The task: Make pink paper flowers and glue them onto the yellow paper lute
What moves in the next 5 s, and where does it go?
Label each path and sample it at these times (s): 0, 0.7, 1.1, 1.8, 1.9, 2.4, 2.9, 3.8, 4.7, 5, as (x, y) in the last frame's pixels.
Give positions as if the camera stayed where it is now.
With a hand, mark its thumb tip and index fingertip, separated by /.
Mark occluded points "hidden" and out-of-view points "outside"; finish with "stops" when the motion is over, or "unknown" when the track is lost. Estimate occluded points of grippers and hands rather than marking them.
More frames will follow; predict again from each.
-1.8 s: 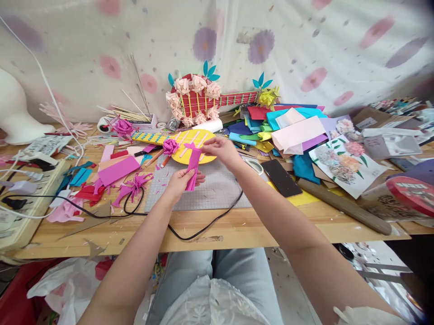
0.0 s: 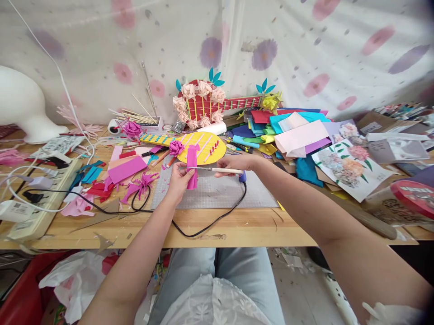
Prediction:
white-handled scissors: (217, 170) (219, 168) (219, 169) (221, 176) (220, 181) (219, 183) stops
folded pink paper strip: (192, 169) (195, 170) (196, 171) (189, 173) (189, 173) (194, 174) (204, 165) (203, 168) (199, 170) (192, 169)
left hand: (197, 169)/(186, 166) (198, 175)/(198, 161) (200, 178)/(200, 165) (194, 180)/(191, 164) (194, 179)/(191, 164) (199, 177)/(196, 164) (197, 171)/(199, 167) (201, 173)/(196, 163) (202, 174)/(199, 172) (194, 171)/(192, 172)
right hand: (213, 179)/(222, 173) (217, 177)/(226, 171) (218, 178)/(226, 172) (218, 184)/(227, 179) (219, 188)/(224, 181) (201, 177)/(196, 174) (205, 174)/(206, 173) (202, 176)/(207, 174) (199, 170)/(204, 165) (205, 172)/(208, 169)

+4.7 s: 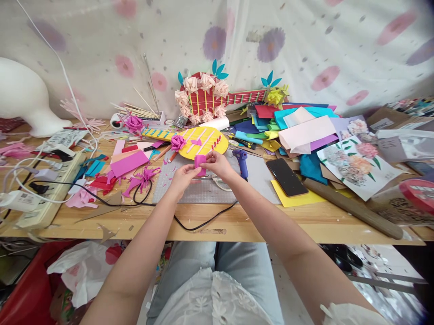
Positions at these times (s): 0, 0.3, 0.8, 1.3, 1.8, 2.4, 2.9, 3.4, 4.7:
white-handled scissors: (218, 181) (218, 181) (215, 177) (208, 173) (194, 176) (193, 174) (193, 175) (192, 176) (212, 171)
folded pink paper strip: (200, 165) (193, 164) (183, 163) (176, 159) (173, 160) (173, 159) (172, 161) (171, 162) (179, 162)
left hand: (203, 169)/(200, 167) (195, 166)/(193, 167) (186, 164)/(187, 165) (179, 160)/(181, 162) (178, 162)/(179, 162) (177, 162)/(178, 163) (176, 163)/(176, 166) (174, 164)/(173, 167) (180, 165)/(181, 163)
right hand: (200, 165)/(206, 160) (206, 167)/(209, 164) (221, 182)/(220, 175) (203, 178)/(211, 171) (185, 178)/(194, 183) (184, 175)/(194, 182) (185, 177)/(195, 183) (184, 179)/(197, 183) (206, 178)/(213, 177)

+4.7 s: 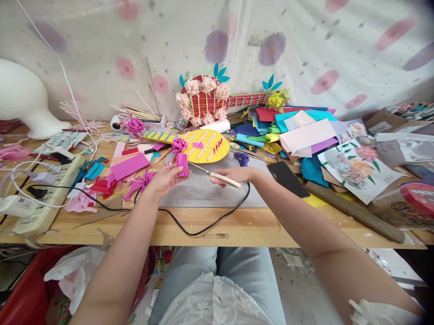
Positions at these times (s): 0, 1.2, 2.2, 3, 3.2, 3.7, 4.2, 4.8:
white-handled scissors: (216, 175) (211, 179) (211, 177) (214, 178) (215, 177) (209, 176) (202, 179) (206, 178)
folded pink paper strip: (182, 165) (190, 169) (193, 173) (195, 176) (193, 180) (180, 167) (185, 165) (189, 166)
left hand: (183, 168)/(184, 166) (192, 173)/(187, 173) (192, 175)/(193, 174) (195, 178)/(195, 176) (194, 177)/(195, 177) (176, 167)/(176, 169) (183, 165)/(184, 167) (186, 165)/(187, 167)
right hand: (209, 182)/(216, 181) (205, 187)/(212, 185) (202, 183)/(214, 184) (205, 185)/(217, 186) (208, 183)/(218, 188) (200, 182)/(210, 183) (193, 185)/(201, 185) (197, 181)/(205, 188)

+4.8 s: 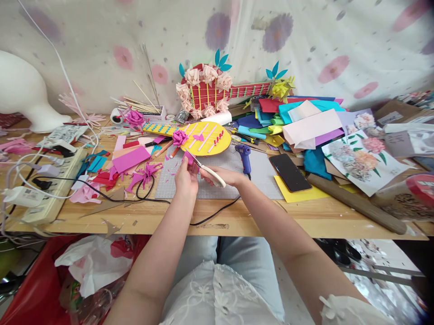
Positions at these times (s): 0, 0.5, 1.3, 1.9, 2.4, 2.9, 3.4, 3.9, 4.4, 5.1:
white-handled scissors: (205, 170) (204, 169) (190, 169) (183, 168) (184, 168) (176, 159) (181, 160) (189, 153) (192, 156) (187, 161)
folded pink paper strip: (189, 158) (188, 160) (170, 163) (162, 165) (160, 169) (158, 171) (170, 161) (175, 157) (170, 154) (171, 152)
left hand: (186, 158)/(186, 159) (185, 159)/(185, 160) (168, 161)/(167, 164) (161, 164)/(159, 164) (162, 170)/(161, 168) (160, 168)/(158, 167) (171, 160)/(170, 161) (177, 157)/(178, 158) (169, 153)/(169, 153) (171, 153)/(168, 152)
right hand: (197, 173)/(205, 179) (196, 172)/(208, 178) (182, 175)/(192, 177) (174, 176)/(188, 174) (177, 177)/(192, 173) (165, 165)/(179, 169) (167, 156)/(170, 162) (177, 158)/(187, 155) (179, 158)/(190, 159) (173, 164)/(188, 169)

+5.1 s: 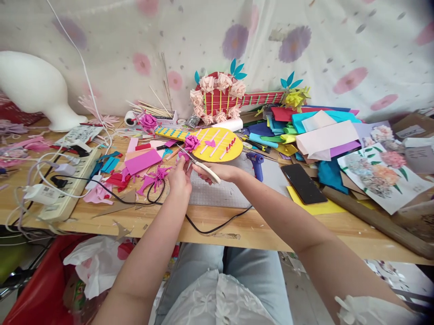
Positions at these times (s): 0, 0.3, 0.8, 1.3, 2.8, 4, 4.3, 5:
white-handled scissors: (201, 167) (203, 167) (200, 171) (202, 172) (195, 173) (202, 164) (208, 161) (212, 162)
folded pink paper strip: (184, 157) (185, 157) (183, 160) (181, 164) (172, 171) (189, 172) (197, 171) (203, 173)
left hand: (184, 157)/(182, 157) (185, 158)/(182, 157) (182, 160)/(181, 161) (183, 161)/(182, 165) (177, 168)/(175, 170) (192, 170)/(188, 172) (194, 166)/(195, 170) (207, 173)/(203, 175)
right hand: (189, 169)/(201, 175) (191, 170)/(203, 175) (188, 172)/(200, 177) (193, 177)/(204, 180) (185, 178)/(197, 181) (190, 174)/(200, 167) (196, 174)/(205, 166) (201, 178)/(209, 168)

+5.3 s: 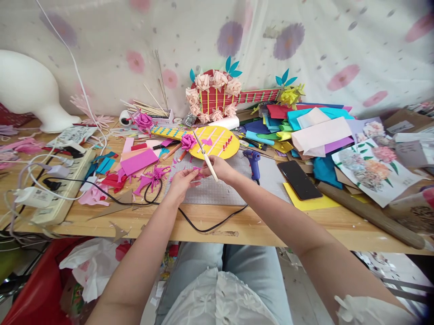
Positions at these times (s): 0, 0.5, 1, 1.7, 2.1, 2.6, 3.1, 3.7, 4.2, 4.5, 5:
white-handled scissors: (206, 159) (211, 155) (210, 168) (207, 170) (204, 165) (202, 165) (199, 159) (207, 169) stops
folded pink paper strip: (198, 172) (202, 169) (188, 163) (182, 164) (180, 165) (188, 167) (189, 163) (182, 162) stops
left hand: (202, 170)/(199, 171) (205, 168)/(201, 169) (194, 164)/(191, 165) (189, 165)/(187, 161) (186, 166)/(183, 167) (190, 169)/(188, 167) (190, 164)/(192, 164) (189, 162)/(187, 163) (190, 162)/(188, 162) (191, 161)/(189, 159) (190, 164)/(188, 163)
right hand: (197, 175)/(205, 165) (199, 166)/(207, 160) (204, 175)/(214, 169) (201, 177)/(210, 169) (195, 170)/(207, 169) (189, 163)/(190, 169) (190, 163)/(198, 159) (201, 178)/(209, 170) stops

